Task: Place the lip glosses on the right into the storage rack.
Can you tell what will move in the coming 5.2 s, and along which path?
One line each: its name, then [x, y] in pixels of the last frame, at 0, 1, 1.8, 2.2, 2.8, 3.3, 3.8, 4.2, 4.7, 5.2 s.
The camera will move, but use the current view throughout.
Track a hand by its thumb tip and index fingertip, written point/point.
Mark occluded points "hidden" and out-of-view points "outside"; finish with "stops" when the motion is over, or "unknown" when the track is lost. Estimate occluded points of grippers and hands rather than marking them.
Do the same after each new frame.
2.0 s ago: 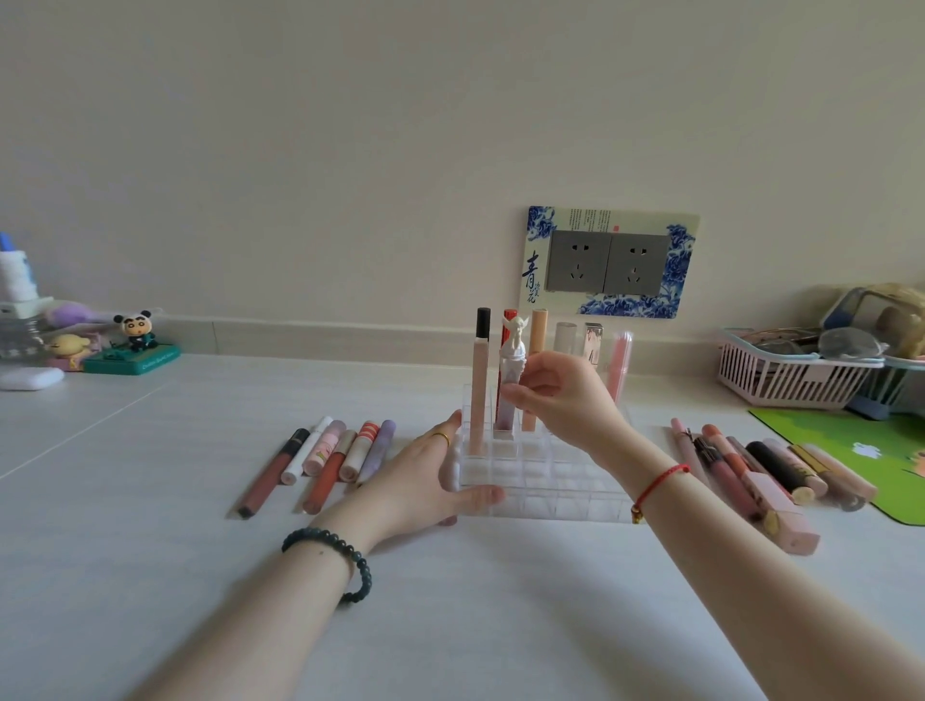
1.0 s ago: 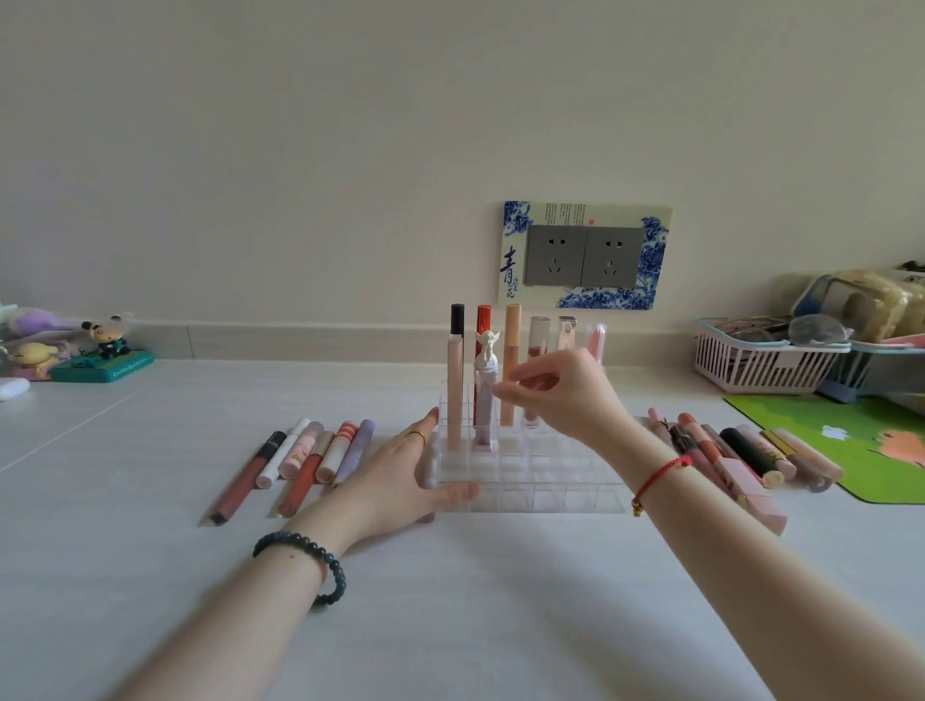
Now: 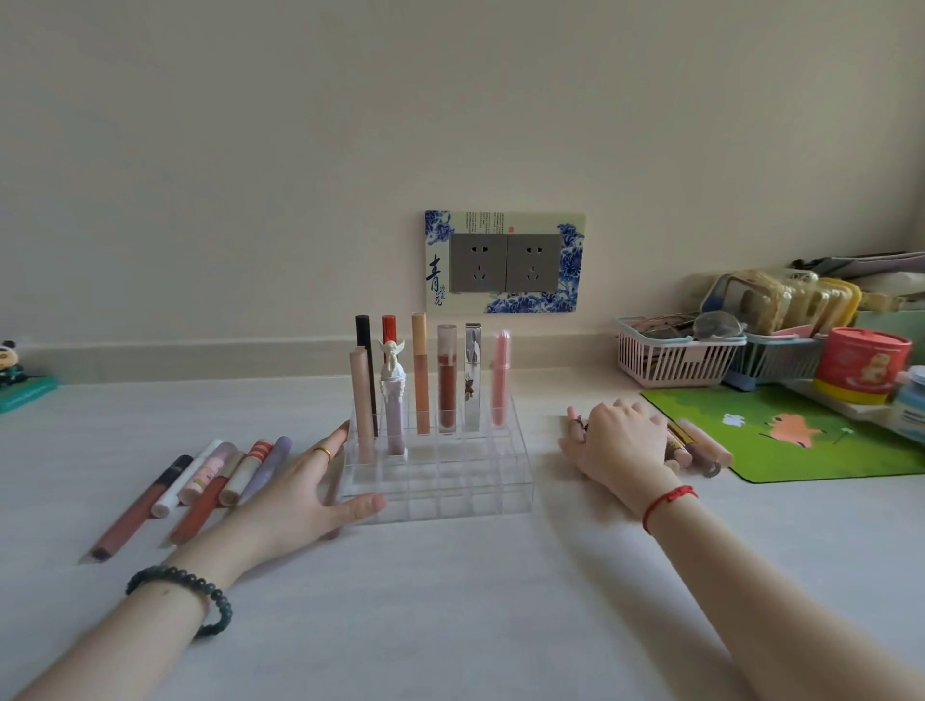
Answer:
pink lip gloss with gold ornament: [575, 426] [517, 353] [423, 382] [417, 395] stops
rose lip gloss with glossy dark cap: [601, 457] [601, 457] [601, 457] [601, 457] [601, 457] [601, 457] [592, 445] [562, 386] [466, 367] [451, 401]
right hand: [573, 419]/[594, 429] [486, 386]/[484, 382] [409, 412]/[424, 411] [402, 422]/[421, 416] [405, 419]/[422, 411] [549, 406]/[555, 395] [589, 442]/[608, 430] [554, 378]/[552, 402] [463, 372]/[461, 370] [449, 398]/[447, 391]

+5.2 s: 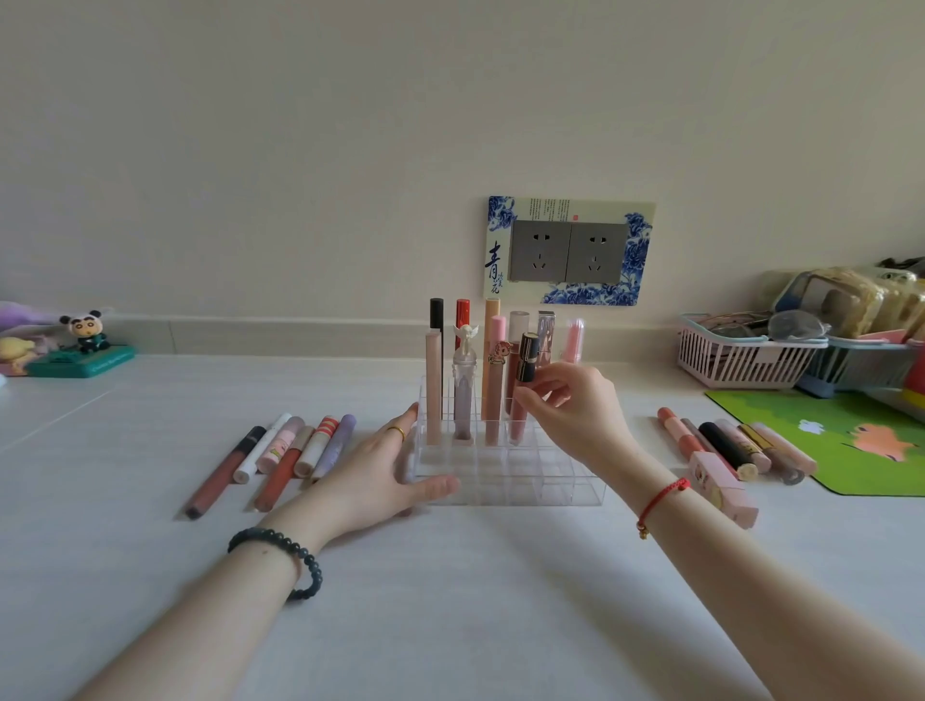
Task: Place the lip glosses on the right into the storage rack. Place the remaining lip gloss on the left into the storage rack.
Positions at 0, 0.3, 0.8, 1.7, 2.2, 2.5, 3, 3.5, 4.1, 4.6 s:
orange lip gloss with silver cap: [283, 470] [283, 470] [283, 470] [283, 470] [286, 472] [287, 471] [334, 337] [504, 386] [561, 367] [548, 394]
left hand: [461, 482]/[422, 394] [463, 481]/[422, 392] [462, 480]/[420, 393] [285, 387]/[286, 393] [290, 440]/[269, 453] [294, 455]/[270, 465] [327, 352]/[348, 350] [494, 408]/[506, 387] [421, 427]/[417, 407] [424, 433]/[418, 413]
right hand: [519, 386]/[516, 379] [519, 384]/[514, 378] [521, 387]/[514, 380] [610, 358]/[600, 359] [603, 367]/[594, 366] [603, 365]/[594, 366] [540, 376]/[530, 371] [500, 378]/[500, 382] [555, 356]/[556, 344] [540, 386]/[537, 374]

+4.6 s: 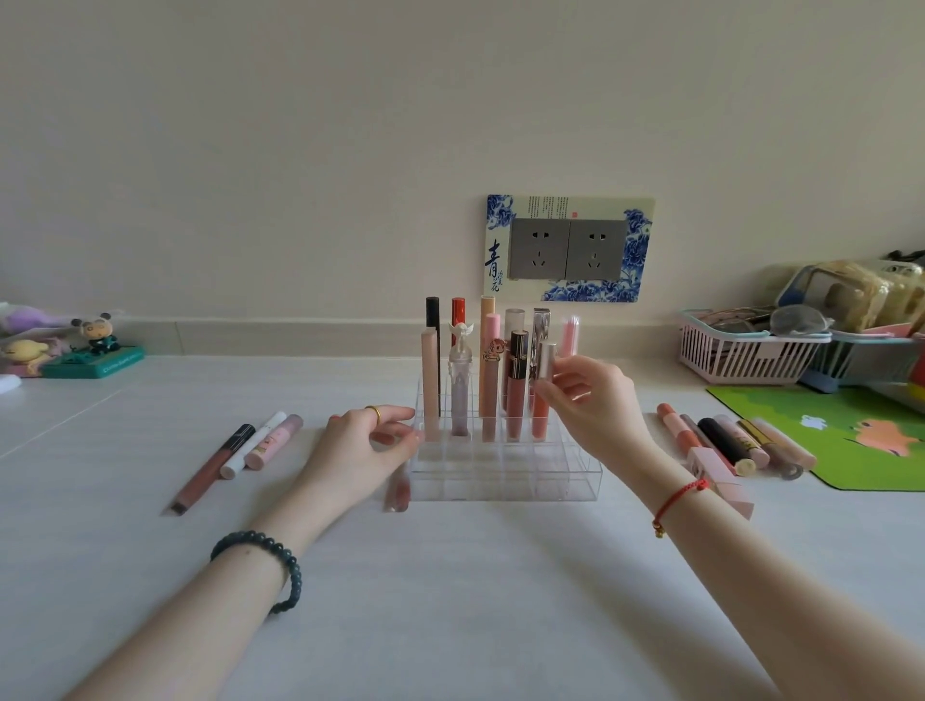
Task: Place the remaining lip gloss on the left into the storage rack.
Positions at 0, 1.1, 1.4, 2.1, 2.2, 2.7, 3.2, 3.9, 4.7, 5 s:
long white lip gloss with pink base: [403, 483] [403, 483] [386, 472] [337, 386] [338, 334] [510, 360] [590, 356] [570, 381] stops
left hand: [421, 430]/[416, 411] [393, 447]/[424, 458] [397, 433]/[396, 438] [333, 378]/[340, 393] [331, 342]/[343, 349] [468, 394]/[476, 379] [396, 395]/[403, 385] [384, 410]/[392, 400] [347, 398]/[358, 392] [321, 407]/[316, 403]
right hand: [536, 382]/[533, 371] [579, 358]/[578, 347] [580, 357]/[575, 346] [573, 346]/[563, 336] [533, 355]/[523, 346] [492, 367]/[487, 362] [586, 352]/[577, 345] [563, 386]/[569, 363] [558, 389]/[581, 360] [563, 326]/[572, 329]

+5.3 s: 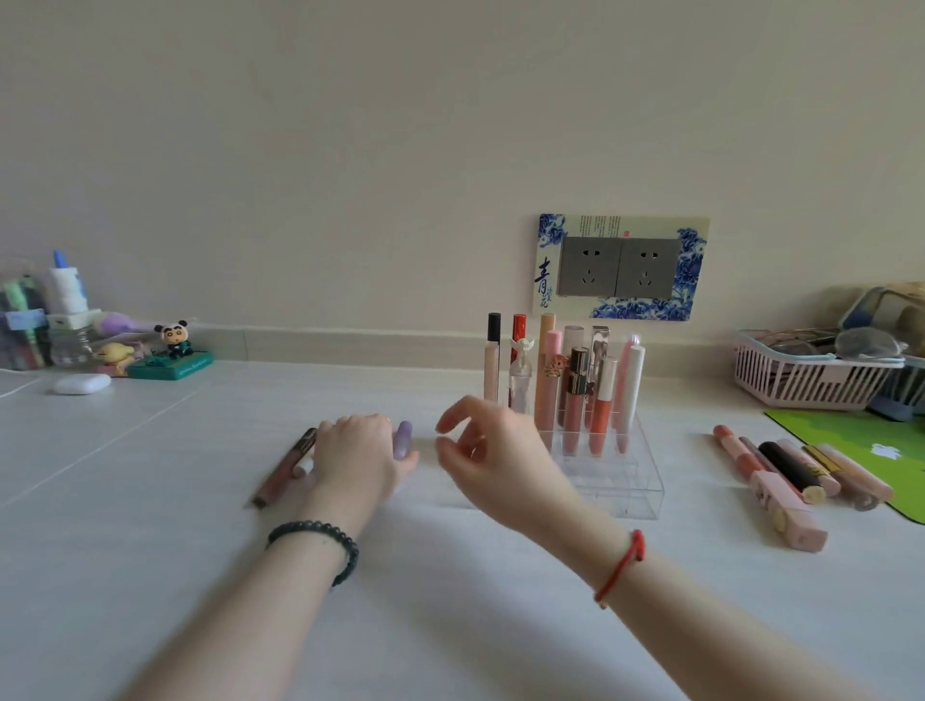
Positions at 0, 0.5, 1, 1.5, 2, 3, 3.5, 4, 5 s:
lavender lip gloss tube: [400, 444] [401, 387] [496, 390] [495, 404] [490, 424] [486, 400] stops
red-brown lip gloss with black cap: [285, 468] [285, 468] [285, 468] [285, 468] [285, 468] [286, 466] [286, 464] [409, 341] [532, 393]
left hand: [408, 418]/[380, 454] [403, 396]/[398, 428] [498, 406]/[501, 415] [493, 414]/[494, 415] [487, 427]/[486, 425] [322, 411]/[317, 390] [293, 467]/[297, 465] [408, 365]/[412, 324] [508, 412]/[527, 391]
right hand: [443, 436]/[436, 428] [447, 431]/[445, 423] [488, 396]/[487, 382] [492, 408]/[491, 393] [488, 417]/[489, 411] [502, 407]/[500, 396] [457, 444]/[448, 434] [474, 411]/[472, 387] [522, 382]/[529, 365]

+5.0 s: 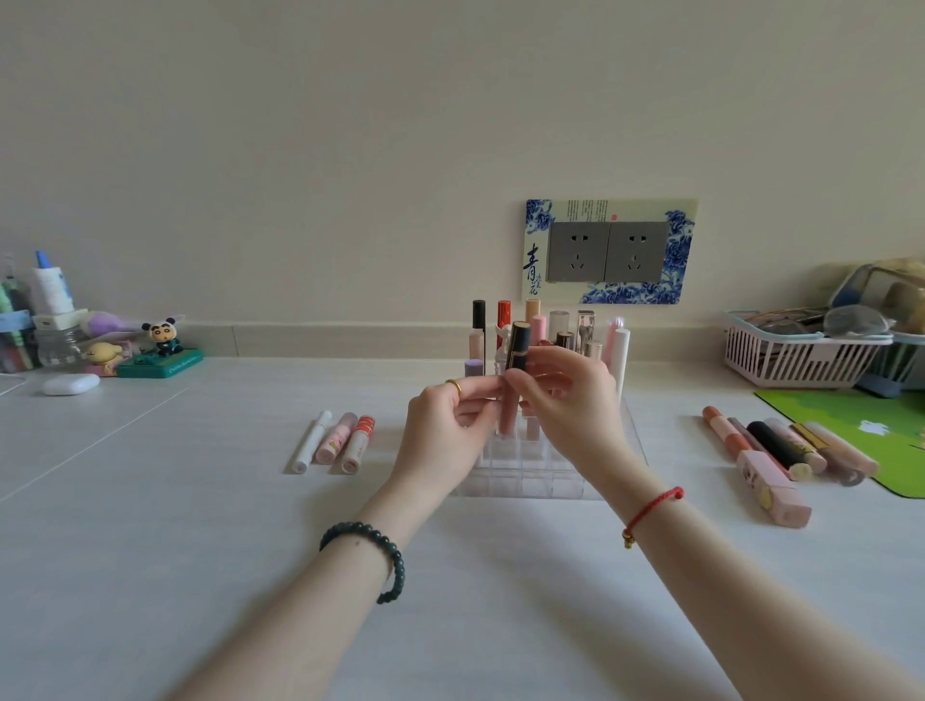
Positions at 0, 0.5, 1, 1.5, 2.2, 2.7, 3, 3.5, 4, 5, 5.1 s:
red-brown lip gloss with black cap: [515, 379] [506, 411] [505, 412] [513, 392] stops
slim white lip gloss tube: [312, 441] [312, 441] [312, 441] [312, 441] [327, 377] [493, 376] [557, 370] [542, 390] [540, 409] [542, 398] [542, 398]
left hand: [494, 399]/[512, 377] [492, 415]/[501, 388] [488, 397]/[499, 381] [309, 409]/[307, 397] [320, 408]/[325, 376] [490, 410]/[490, 391] [536, 400]/[547, 384] [523, 414]/[536, 387] [522, 425]/[531, 393] [528, 419]/[537, 395] [560, 426]/[570, 406]
right hand: [507, 368]/[514, 351] [496, 394]/[505, 377] [502, 396]/[515, 375] [371, 416]/[367, 407] [334, 403]/[345, 388] [477, 396]/[474, 387] [541, 385]/[537, 375] [528, 395]/[530, 383] [530, 407]/[528, 402] [597, 378]/[589, 369] [653, 367]/[649, 354]

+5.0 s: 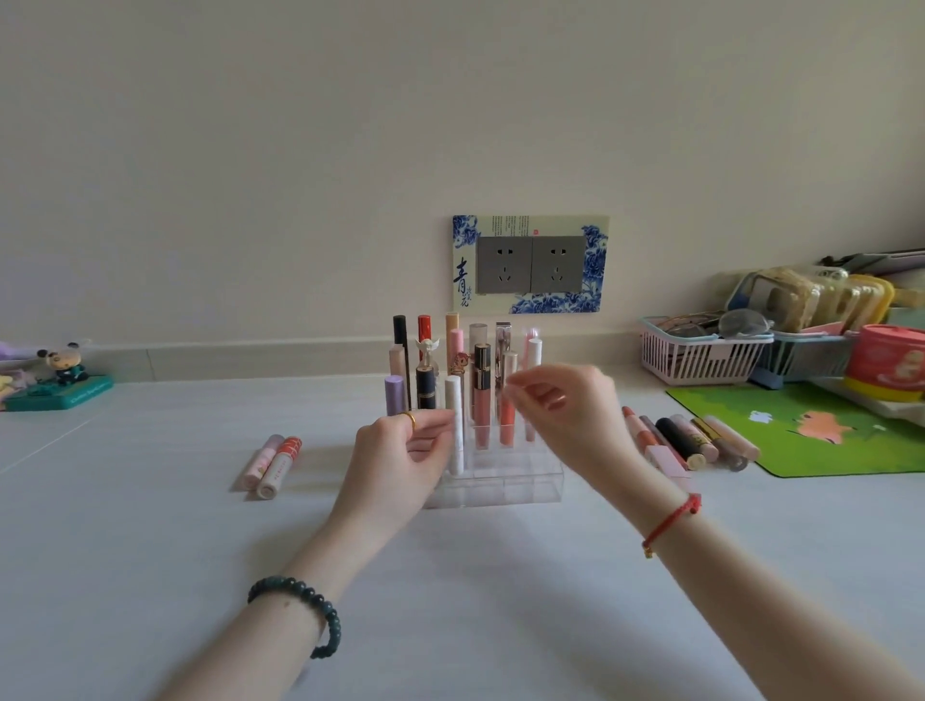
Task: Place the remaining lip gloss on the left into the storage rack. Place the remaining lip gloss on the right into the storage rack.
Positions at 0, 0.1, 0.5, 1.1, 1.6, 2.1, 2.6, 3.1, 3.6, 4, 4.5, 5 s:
pink rectangular lip gloss box: [669, 465] [669, 468] [670, 478] [625, 423] [407, 418] [402, 442] [401, 447] [401, 464] stops
mauve lip gloss with silver-pink cap: [655, 432] [655, 432] [655, 432] [655, 432] [655, 432] [655, 432] [655, 432] [655, 432] [655, 432] [655, 432] [655, 435] [581, 351]
left hand: [447, 430]/[456, 407] [477, 435]/[486, 415] [574, 475]/[587, 448] [522, 454]/[541, 445] [363, 429]/[371, 416] [391, 451]/[398, 435] [388, 450]/[397, 433] [384, 457]/[393, 438] [346, 428]/[359, 425] [363, 439]/[389, 433] [369, 439]/[393, 438] [400, 382]/[407, 381]
right hand: [510, 387]/[504, 379] [561, 374]/[558, 362] [655, 454]/[660, 431] [603, 418]/[600, 405] [394, 424]/[404, 396] [389, 453]/[396, 418] [388, 451]/[394, 430] [393, 452]/[400, 451] [565, 367]/[562, 367] [684, 415]/[684, 413] [664, 428]/[675, 436] [572, 371]/[570, 377]

